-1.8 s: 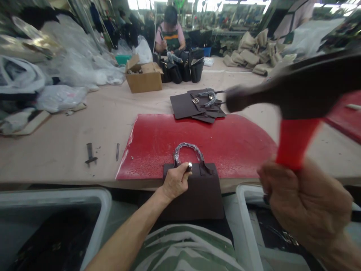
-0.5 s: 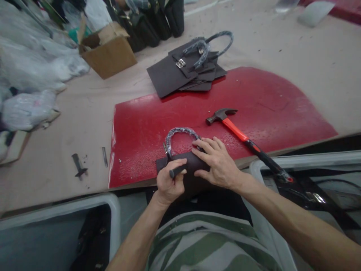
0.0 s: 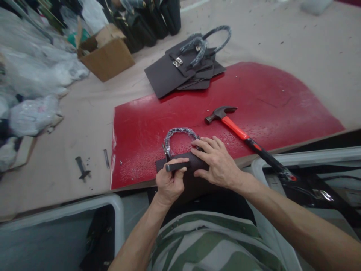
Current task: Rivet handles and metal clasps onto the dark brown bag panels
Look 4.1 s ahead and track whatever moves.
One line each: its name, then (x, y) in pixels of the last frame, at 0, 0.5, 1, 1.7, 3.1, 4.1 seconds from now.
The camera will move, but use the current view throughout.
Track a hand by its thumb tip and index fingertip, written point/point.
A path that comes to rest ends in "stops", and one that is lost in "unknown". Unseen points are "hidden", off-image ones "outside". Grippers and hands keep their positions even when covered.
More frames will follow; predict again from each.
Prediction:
claw hammer with orange and black handle: (238, 132) (238, 132) (241, 136) (236, 179) (241, 129) (241, 129)
dark brown bag panel with wrapped handle: (191, 179) (193, 184) (194, 189) stops
flat dark metal punch: (177, 166) (179, 162) (187, 160) (187, 161) (101, 149) hidden
left hand: (182, 166)/(185, 163) (186, 163)/(190, 160) (189, 164)/(192, 160) (189, 164)/(192, 160) (112, 151)/(117, 151) (104, 153)/(105, 154)
right hand: (195, 171)/(190, 151) (195, 172)/(189, 151) (244, 140)/(242, 140) (248, 176)/(267, 183) (194, 165)/(191, 148) (193, 167)/(191, 149)

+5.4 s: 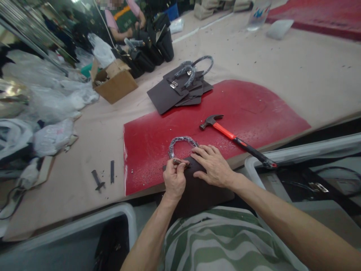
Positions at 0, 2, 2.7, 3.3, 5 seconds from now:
thin round metal punch: (179, 161) (191, 160) (184, 161) (117, 165) (120, 172)
left hand: (182, 161)/(182, 162) (189, 164)/(193, 163) (184, 163)/(187, 162) (115, 169)/(117, 169) unknown

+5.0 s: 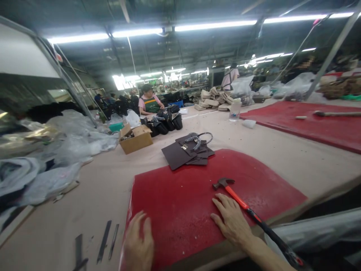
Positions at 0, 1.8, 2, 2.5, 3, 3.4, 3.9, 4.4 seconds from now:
dark brown bag panel with handle and clasp: (178, 154) (179, 179) (184, 192) (189, 201) (195, 214) (198, 227) (214, 264) (220, 265)
stack of dark brown bag panels: (199, 153) (200, 168) (201, 166) (192, 163) stops
right hand: (213, 212)/(211, 200) (213, 216)/(210, 199) (212, 215)/(209, 197) (208, 218)/(211, 203) (209, 217)/(212, 201) (216, 220)/(213, 203) (207, 242)/(200, 219) (197, 244)/(190, 219)

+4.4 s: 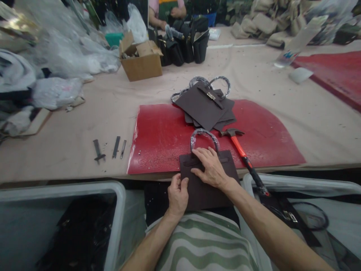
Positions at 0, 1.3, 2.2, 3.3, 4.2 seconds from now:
pronged metal punch with crossbar: (98, 151) (98, 151) (96, 142) (169, 164) (172, 178)
left hand: (186, 178)/(185, 176) (171, 177)/(173, 179) (103, 134)/(101, 142) (183, 163)/(183, 161) (184, 170)/(185, 167)

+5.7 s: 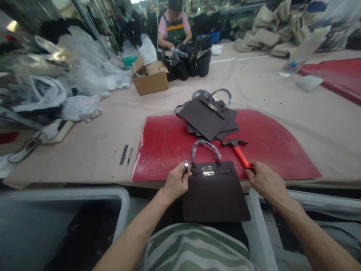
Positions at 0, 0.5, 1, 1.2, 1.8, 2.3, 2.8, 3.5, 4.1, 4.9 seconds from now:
claw hammer with orange and black handle: (245, 162) (285, 135) (246, 174) (253, 162) (264, 163) (264, 163) (264, 163) (264, 163) (264, 163) (265, 169)
pronged metal punch with crossbar: (187, 166) (189, 166) (189, 168) (189, 168) (188, 170) (186, 171) (213, 158) (230, 160) (233, 161) (238, 165)
left hand: (188, 172)/(191, 169) (189, 173)/(192, 170) (189, 173)/(192, 172) (189, 173)/(193, 171) (188, 173)/(191, 169) (187, 174)/(189, 172) (213, 166)/(212, 163) (225, 167)/(226, 165) (226, 168)/(228, 167) (228, 171)/(232, 169)
right hand: (248, 168)/(250, 169) (266, 144)/(263, 153) (243, 177)/(249, 187) (244, 169)/(254, 180) (230, 184)/(226, 161) (225, 185)/(226, 163) (225, 185)/(226, 163) (224, 184)/(227, 163) (225, 182)/(226, 163) (259, 177)/(258, 173)

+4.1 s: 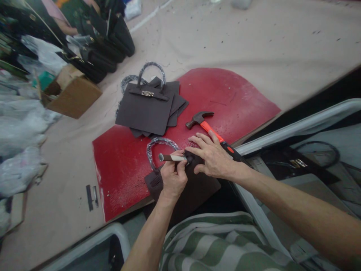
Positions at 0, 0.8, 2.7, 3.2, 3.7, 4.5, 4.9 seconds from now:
pronged metal punch with crossbar: (173, 158) (182, 157) hidden (89, 173) (87, 178) (83, 186) (83, 186)
right hand: (194, 169)/(186, 149) (220, 147)/(217, 143) unknown

